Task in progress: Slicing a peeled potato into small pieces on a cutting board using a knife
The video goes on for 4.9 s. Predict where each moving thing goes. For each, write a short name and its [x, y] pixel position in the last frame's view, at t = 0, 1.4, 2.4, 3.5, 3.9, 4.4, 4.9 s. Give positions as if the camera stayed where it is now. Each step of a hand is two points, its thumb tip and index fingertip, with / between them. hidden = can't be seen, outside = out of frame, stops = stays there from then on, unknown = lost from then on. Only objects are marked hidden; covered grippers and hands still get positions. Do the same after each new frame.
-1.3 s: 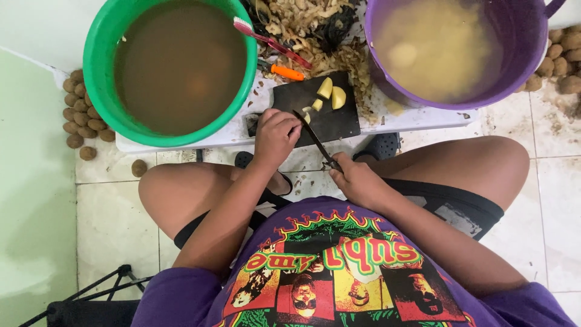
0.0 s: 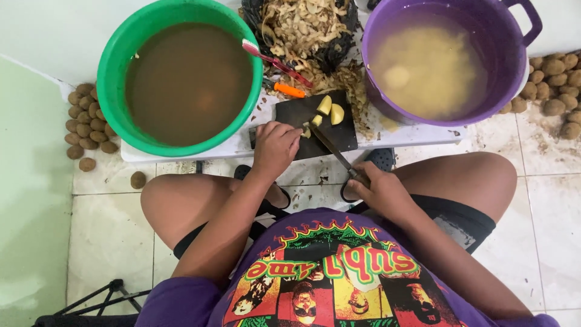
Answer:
kitchen knife with black handle: [339, 155] [337, 164] [340, 163] [340, 159] [352, 144] [446, 107] [435, 102]
small bunch of thin potato slices: [305, 132] [305, 139] [311, 139] [313, 136] [328, 109] [402, 78] hidden
small peeled potato chunk: [317, 120] [317, 120] [317, 120] [317, 120] [317, 120] [318, 123] [300, 128]
left hand: [297, 137]/[301, 133] [300, 143]/[301, 134] [298, 141]/[302, 123] [303, 149]/[309, 120] [300, 141]/[294, 112] [320, 131]/[323, 116] [301, 133]/[300, 121]
right hand: [352, 183]/[356, 168] [357, 176]/[352, 172] [367, 176]/[358, 176] [354, 176]/[357, 167] [369, 179]/[367, 164] [439, 151]/[458, 133] [429, 142]/[446, 124]

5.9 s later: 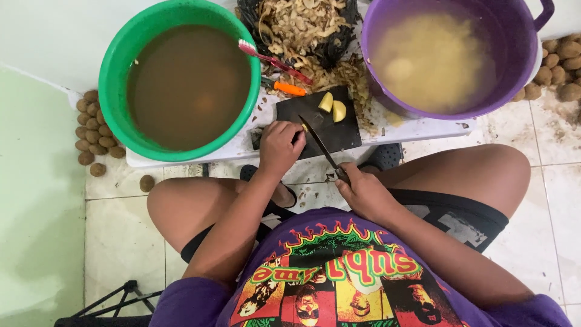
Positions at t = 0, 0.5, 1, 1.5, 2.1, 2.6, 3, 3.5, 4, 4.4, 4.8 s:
right hand: [338, 182]/[340, 167] [337, 182]/[339, 168] [338, 186]/[340, 174] [343, 188]/[348, 176] [343, 187]/[346, 173] [342, 187]/[343, 175] [343, 188]/[346, 176] [343, 188]/[349, 177] [343, 185]/[346, 174] stops

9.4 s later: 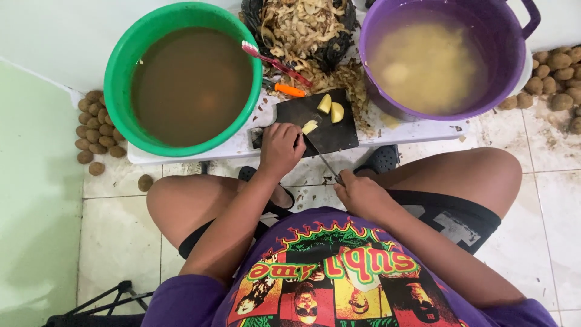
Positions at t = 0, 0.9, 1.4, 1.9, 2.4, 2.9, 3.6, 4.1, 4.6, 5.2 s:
kitchen knife with black handle: [324, 161] [325, 160] [325, 162] [323, 161] [322, 160] [331, 163] [344, 151] [341, 154] stops
right hand: [336, 188]/[343, 186] [340, 187]/[343, 179] [339, 189]/[342, 183] [336, 189]/[340, 184] [332, 188]/[339, 185] [344, 192]/[347, 184] [359, 181]/[360, 172] [355, 174]/[354, 169] stops

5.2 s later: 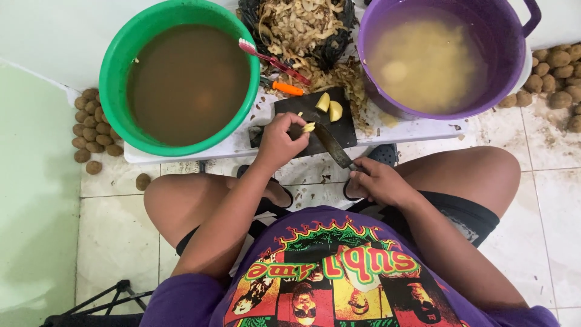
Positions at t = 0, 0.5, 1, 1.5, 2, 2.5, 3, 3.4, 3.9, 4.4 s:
kitchen knife with black handle: [338, 153] [338, 154] [339, 149] [324, 137] [336, 148] [327, 148] [332, 146] [323, 149] stops
small peeled potato chunk: [309, 127] [316, 126] [332, 159] [453, 72] hidden hidden hidden hidden hidden hidden
thin potato sliver: [300, 114] [300, 114] [300, 114] [300, 114] [300, 114] [302, 121] [305, 122] [305, 124] [304, 126] hidden
left hand: [306, 136]/[302, 125] [309, 129]/[308, 125] [322, 154]/[326, 154] [373, 155]/[383, 106] [284, 118]/[286, 110] [301, 125]/[301, 117] [305, 129]/[303, 122] stops
right hand: [352, 174]/[351, 168] [352, 175]/[351, 168] [352, 176]/[350, 168] [352, 174]/[347, 182] [351, 171]/[350, 163] [340, 174]/[342, 161] [342, 173]/[345, 161] [332, 177]/[334, 161] stops

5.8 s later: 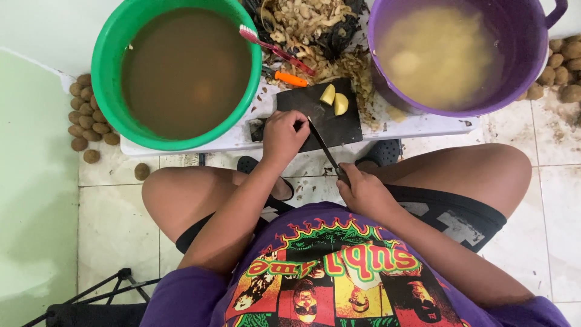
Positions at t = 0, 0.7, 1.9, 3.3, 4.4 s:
kitchen knife with black handle: [327, 153] [336, 146] [327, 146] [345, 146] [334, 157]
left hand: [304, 123]/[304, 122] [306, 124]/[307, 117] [309, 124]/[310, 122] [314, 119]/[315, 118] [301, 130]/[302, 129]
right hand: [340, 182]/[342, 166] [347, 175]/[350, 158] [339, 177]/[341, 160] [359, 185]/[362, 166] [352, 180]/[348, 170]

